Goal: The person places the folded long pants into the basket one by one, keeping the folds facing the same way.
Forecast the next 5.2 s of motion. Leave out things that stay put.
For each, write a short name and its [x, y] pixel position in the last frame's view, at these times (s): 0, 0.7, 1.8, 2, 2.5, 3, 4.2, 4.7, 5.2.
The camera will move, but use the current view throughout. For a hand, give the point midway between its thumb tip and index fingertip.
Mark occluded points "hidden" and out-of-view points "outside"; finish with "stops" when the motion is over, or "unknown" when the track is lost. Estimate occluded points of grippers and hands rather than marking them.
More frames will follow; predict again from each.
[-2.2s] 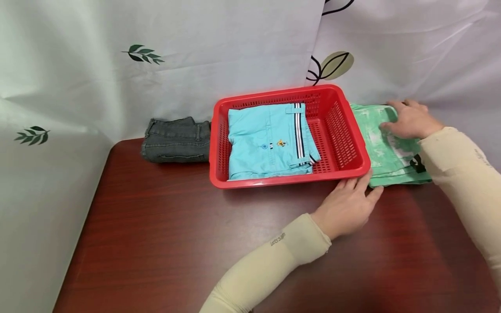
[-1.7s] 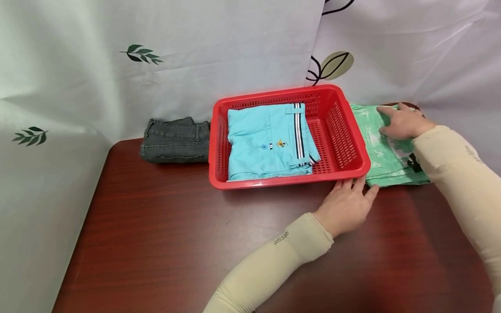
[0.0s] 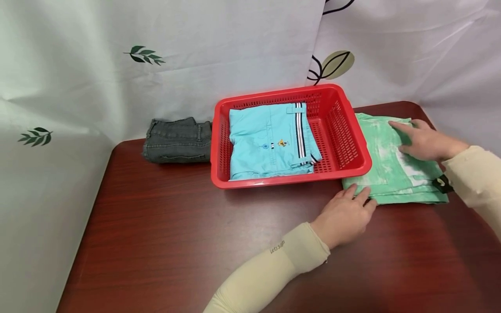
folded green tie-dye pants: [391, 160] [392, 168] [398, 170] [398, 169] [399, 170] [399, 169] [401, 169] [402, 169] [407, 167]
left hand: [372, 214] [373, 223] [363, 199] [362, 194] [360, 191] [360, 192] [366, 188] [369, 186] [374, 183]
right hand: [398, 133] [400, 141] [424, 141] [430, 147] [432, 158] unknown

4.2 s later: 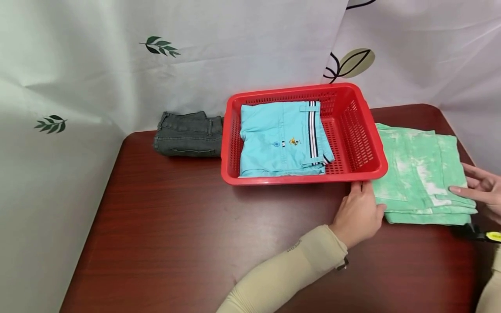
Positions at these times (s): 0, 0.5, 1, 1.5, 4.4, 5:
folded green tie-dye pants: [417, 174] [419, 174] [424, 172] [430, 169] [439, 152] [435, 150]
left hand: [379, 192] [383, 191] [389, 188] [395, 189] [401, 180] [397, 178]
right hand: [454, 170] [455, 175] [461, 175] [472, 173] [474, 158] [476, 160]

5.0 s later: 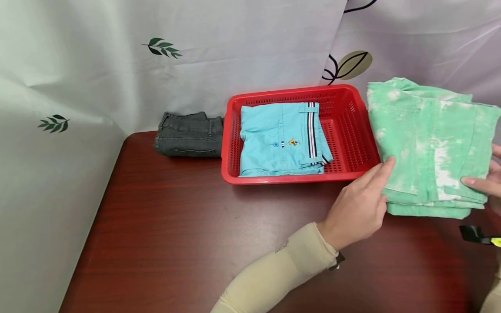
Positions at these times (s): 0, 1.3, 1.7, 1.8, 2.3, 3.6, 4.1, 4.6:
folded green tie-dye pants: [431, 150] [429, 140] [427, 138] [426, 137] [414, 135] [385, 130] [375, 128] [364, 124]
left hand: [394, 177] [384, 172] [379, 171] [378, 171] [365, 168] [339, 161] [329, 157] [318, 154]

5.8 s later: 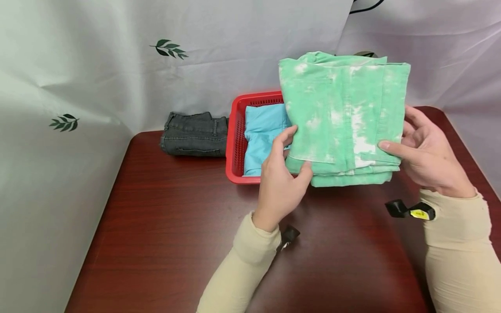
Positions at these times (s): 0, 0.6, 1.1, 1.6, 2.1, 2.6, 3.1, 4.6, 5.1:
folded green tie-dye pants: [343, 120] [331, 120] [319, 121] [308, 122] [297, 125] [289, 128] [285, 132] stops
left hand: [301, 144] [288, 136] [275, 133] [263, 132] [253, 132] [246, 133] [243, 135] [243, 138] [246, 141]
right hand: [385, 123] [370, 122] [357, 122] [345, 121] [333, 120] [323, 121] [316, 124] [310, 145] [308, 148]

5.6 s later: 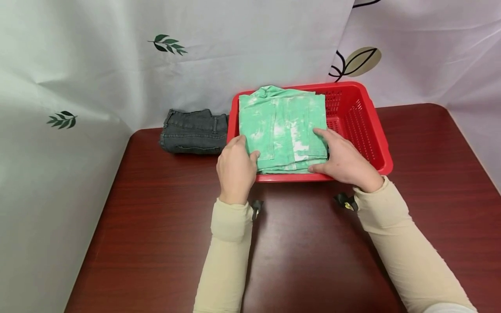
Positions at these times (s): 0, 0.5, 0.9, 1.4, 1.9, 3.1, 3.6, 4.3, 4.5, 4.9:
left hand: [248, 143] [247, 141] [242, 137] [232, 135] [217, 135] [181, 139] [174, 133] [172, 125] [174, 124] [180, 126]
right hand: [309, 149] [309, 148] [309, 142] [303, 141] [284, 146] [234, 166] [217, 181] [205, 206] [205, 205] [209, 199]

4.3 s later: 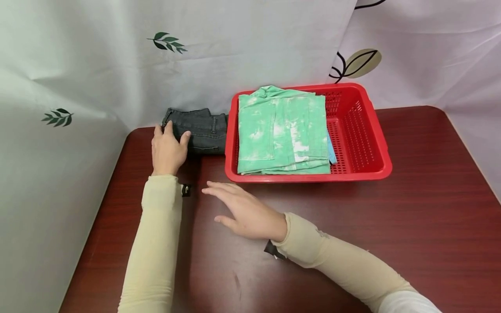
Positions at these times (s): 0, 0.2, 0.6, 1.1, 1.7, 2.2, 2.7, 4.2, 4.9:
folded dark gray jeans: [196, 132] [196, 132] [196, 132] [198, 134] [200, 134] [199, 134] [199, 137] [198, 152] [194, 151]
left hand: [171, 124] [172, 123] [179, 125] [181, 130] [181, 133] unknown
right hand: [204, 207] [204, 206] [208, 199] [211, 192] [208, 174] [208, 164] [205, 171] [188, 202] [207, 163]

